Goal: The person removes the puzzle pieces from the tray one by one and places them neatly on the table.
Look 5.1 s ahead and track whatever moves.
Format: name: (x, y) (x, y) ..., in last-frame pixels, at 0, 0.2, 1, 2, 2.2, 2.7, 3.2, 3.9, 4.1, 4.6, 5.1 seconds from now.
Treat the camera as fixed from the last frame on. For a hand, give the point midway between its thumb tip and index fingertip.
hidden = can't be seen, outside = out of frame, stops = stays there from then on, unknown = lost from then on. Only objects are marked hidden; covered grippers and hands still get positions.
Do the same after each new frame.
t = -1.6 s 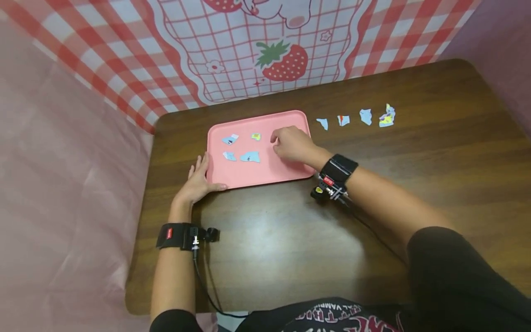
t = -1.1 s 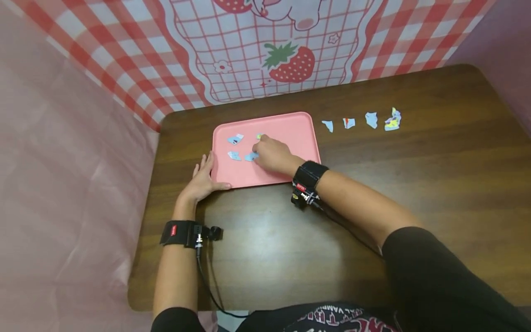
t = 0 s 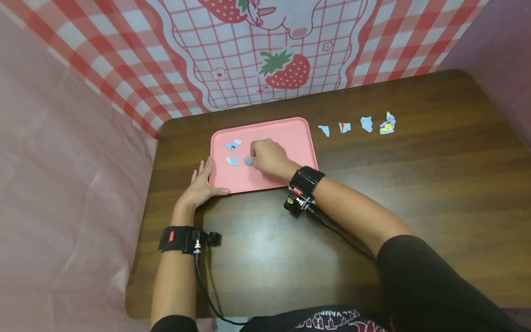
large light blue puzzle piece: (249, 161) (257, 161) (321, 145) (330, 153) stops
small yellow and blue puzzle piece: (258, 142) (258, 142) (258, 142) (258, 142) (258, 142) (258, 142) (258, 142) (257, 141) (257, 141) (256, 144) (270, 153)
right hand: (259, 159) (266, 156) (329, 142) (339, 150) (339, 151) (333, 146) (293, 145) (263, 140) (263, 141) (264, 142) (276, 151)

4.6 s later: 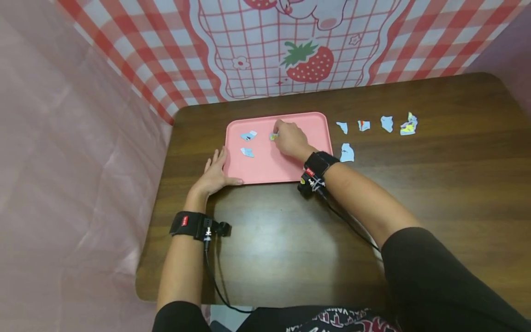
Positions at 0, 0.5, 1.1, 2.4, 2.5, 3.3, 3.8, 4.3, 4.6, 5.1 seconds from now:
small yellow and blue puzzle piece: (273, 137) (287, 147) (320, 145) (368, 146) stops
right hand: (281, 136) (292, 146) (327, 142) (375, 143) (375, 143) (375, 142) (343, 136) (281, 153) (265, 152) (252, 152)

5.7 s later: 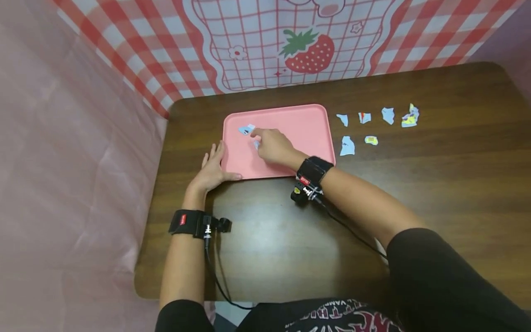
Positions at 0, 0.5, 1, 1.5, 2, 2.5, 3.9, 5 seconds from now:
small light blue puzzle piece with white tip: (256, 145) (283, 154) (326, 155) (371, 149) (391, 143) (392, 142) (393, 146) (393, 146)
right hand: (261, 143) (286, 149) (328, 150) (374, 144) (394, 138) (395, 136) (319, 134) (253, 132)

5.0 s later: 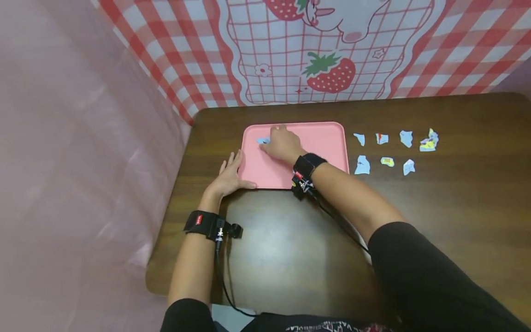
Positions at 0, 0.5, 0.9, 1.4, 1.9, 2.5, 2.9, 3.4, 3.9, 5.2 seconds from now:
blue and white puzzle piece with black mark: (263, 141) (265, 145) (272, 146) (283, 149) (300, 152) (320, 148) (339, 154) (373, 155) (411, 157) (440, 162)
right hand: (271, 143) (272, 144) (280, 142) (289, 145) (307, 147) (329, 142) (347, 149) (381, 150) (419, 152) (450, 159)

